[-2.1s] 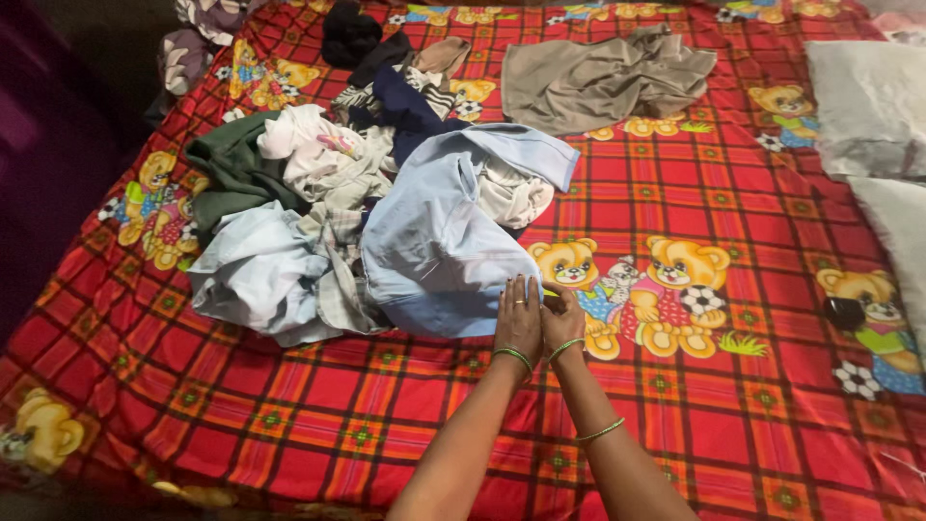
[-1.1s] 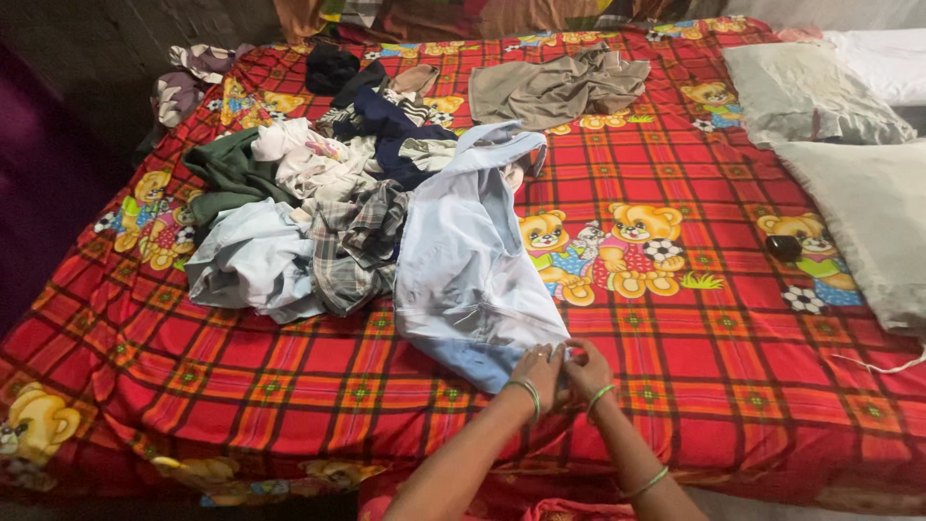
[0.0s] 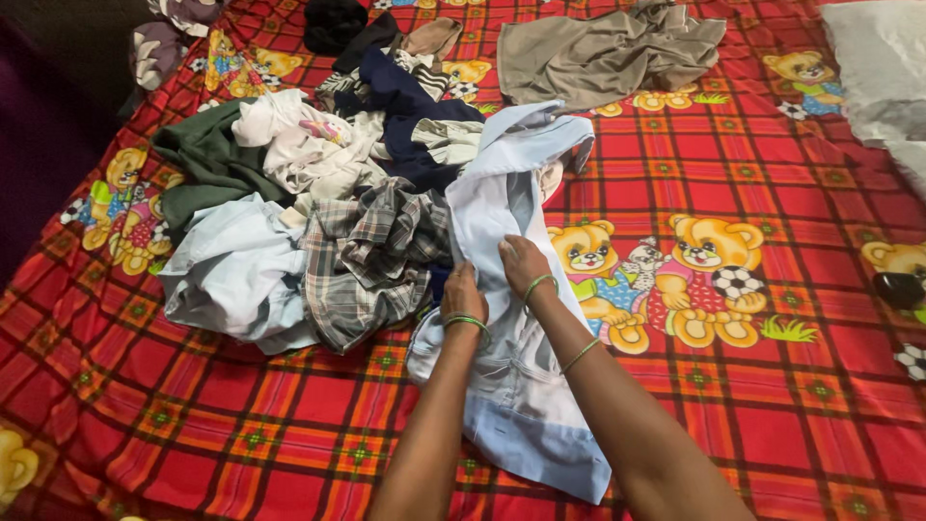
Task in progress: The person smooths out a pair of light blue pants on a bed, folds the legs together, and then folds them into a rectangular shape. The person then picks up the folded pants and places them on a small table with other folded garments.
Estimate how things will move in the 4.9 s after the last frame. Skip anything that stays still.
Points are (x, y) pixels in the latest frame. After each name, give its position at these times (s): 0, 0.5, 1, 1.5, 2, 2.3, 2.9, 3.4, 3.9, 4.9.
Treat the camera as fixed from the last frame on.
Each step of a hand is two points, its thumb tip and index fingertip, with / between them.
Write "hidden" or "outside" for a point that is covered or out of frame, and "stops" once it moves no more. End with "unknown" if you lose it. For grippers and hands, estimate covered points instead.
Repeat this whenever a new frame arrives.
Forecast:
light blue pants: (499, 297) (520, 295) (595, 279) (701, 318) (681, 307) (670, 305) (673, 315) (621, 365) (584, 399) (565, 371)
left hand: (479, 288)/(469, 260) (546, 339)/(547, 343) (645, 348)/(650, 344) (808, 459)/(831, 441) (788, 325)/(806, 312) (592, 279)/(571, 257) (559, 293)/(551, 288) (523, 234)/(522, 227) (622, 316)/(614, 293) (663, 353)/(654, 325)
right hand: (504, 246)/(507, 239) (502, 240)/(508, 228) (674, 211)/(682, 197) outside (898, 336)/(923, 321) (728, 332)/(737, 300) (730, 471)/(674, 375) (610, 470)/(582, 411) (700, 312)/(692, 296) (741, 297)/(776, 281)

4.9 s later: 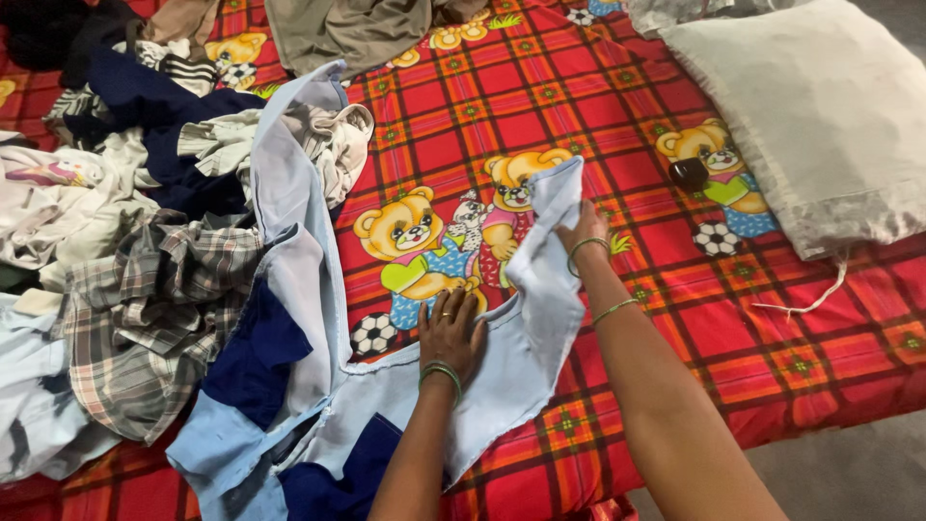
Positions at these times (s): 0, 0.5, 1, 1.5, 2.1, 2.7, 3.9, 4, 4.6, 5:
light blue pants: (376, 388) (388, 394) (389, 412) (389, 412) (407, 394) (426, 331) (420, 329) (420, 327) (430, 309) (445, 306)
left hand: (482, 325)/(470, 297) (482, 326)/(467, 297) (481, 327)/(466, 297) (421, 293)/(409, 256) (363, 264)/(336, 227) (463, 353)/(479, 315) (465, 347)/(472, 311) stops
right hand: (557, 234)/(583, 209) (670, 152)/(684, 133) (551, 288)/(563, 253) (616, 262)/(643, 234) (619, 264)/(644, 237) (568, 244)/(577, 222) (494, 215)/(497, 221) (491, 205)/(493, 216) (517, 122)/(512, 122) (588, 186)/(599, 179)

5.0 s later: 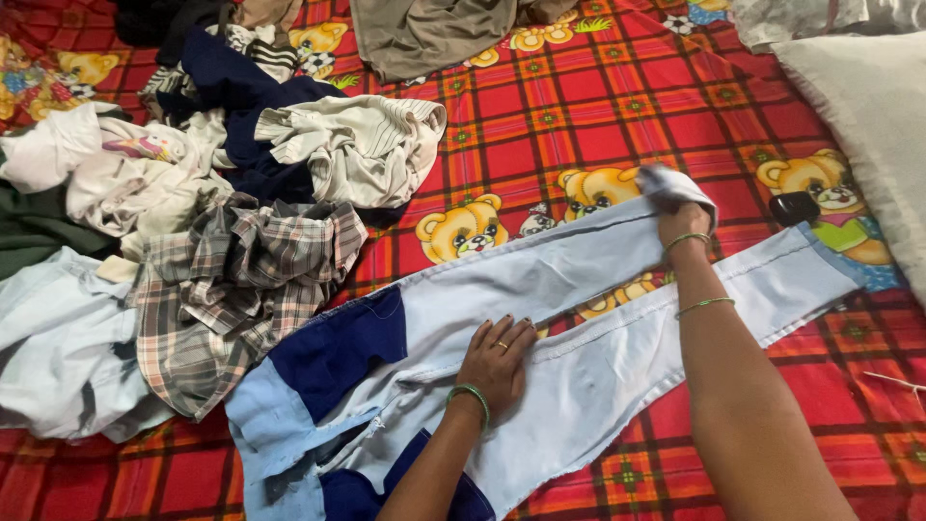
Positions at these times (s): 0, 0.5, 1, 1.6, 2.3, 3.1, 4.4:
light blue pants: (499, 318) (504, 351) stops
left hand: (516, 365)/(532, 330) (519, 364)/(529, 328) (520, 363)/(530, 327) (586, 403)/(584, 357) (681, 360)/(689, 320) (646, 383)/(638, 341) outside/(358, 476)
right hand: (669, 205)/(681, 198) (615, 226)/(633, 192) (640, 255)/(656, 222) (588, 387)/(583, 347) (723, 307)/(733, 272) (638, 345)/(635, 310) (375, 503)/(371, 455)

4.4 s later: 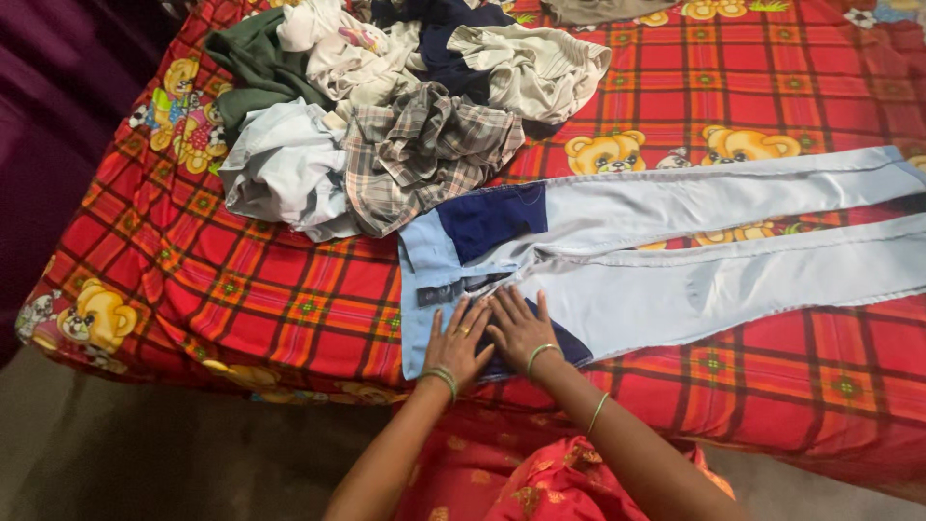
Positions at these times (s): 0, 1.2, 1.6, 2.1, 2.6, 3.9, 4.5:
left hand: (493, 348)/(487, 306) (468, 255)/(467, 228) (479, 250)/(466, 221) (487, 238)/(477, 208) (542, 227)/(540, 203) (592, 222)/(590, 195) (589, 222)/(588, 194)
right hand: (492, 331)/(494, 298) (477, 231)/(475, 214) (480, 244)/(479, 221) (487, 227)/(488, 202) (549, 225)/(549, 199) unknown

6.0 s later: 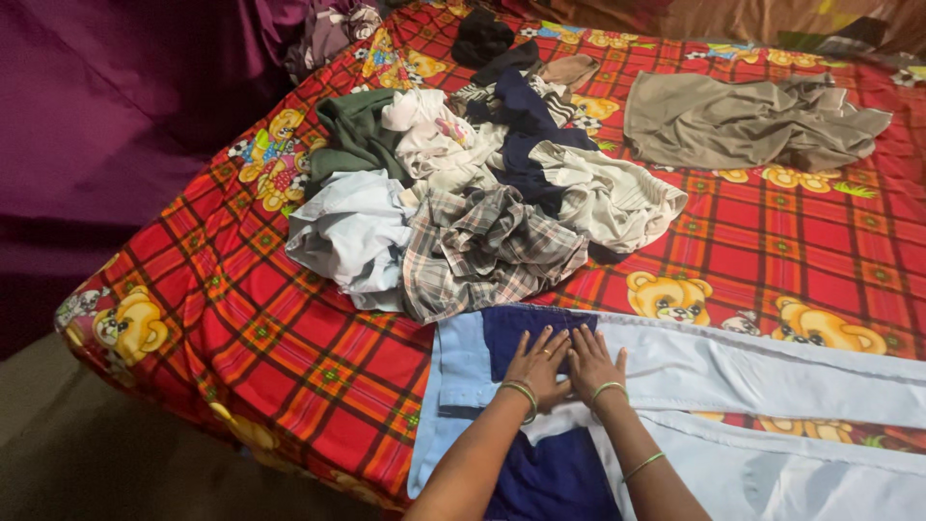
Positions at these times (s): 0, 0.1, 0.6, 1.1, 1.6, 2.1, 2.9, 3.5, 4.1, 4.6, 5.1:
left hand: (570, 381)/(564, 337) (561, 376)/(552, 331) (516, 357)/(509, 323) (486, 393)/(481, 361) (491, 432)/(488, 394) (542, 456)/(543, 419) (728, 490)/(731, 449) (806, 511)/(813, 467) (796, 451)/(799, 400) (794, 435)/(793, 389) (795, 435)/(793, 389)
right hand: (570, 355)/(577, 330) (561, 353)/(568, 328) (525, 354)/(533, 324) (495, 391)/(498, 360) (497, 436)/(506, 402) (548, 453)/(557, 420) (739, 476)/(751, 442) outside (863, 433)/(886, 409) (858, 387)/(868, 360) (872, 430)/(908, 409)

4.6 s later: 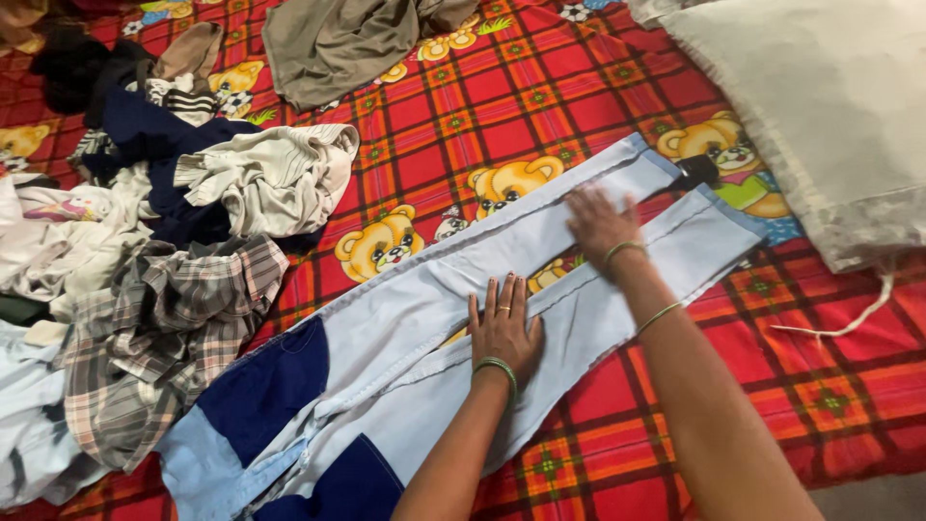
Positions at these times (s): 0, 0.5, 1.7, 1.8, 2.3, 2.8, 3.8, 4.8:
left hand: (537, 320)/(518, 278) (538, 319)/(518, 277) (442, 489)/(422, 433) (420, 503)/(398, 448) outside/(305, 501) (289, 513)/(253, 480) outside outside/(218, 495)
right hand: (577, 229)/(575, 198) (605, 257)/(620, 220) (440, 451)/(435, 411) (418, 466)/(412, 426) outside/(328, 481) outside/(277, 487) (522, 407)/(517, 365) (685, 260)/(686, 240)

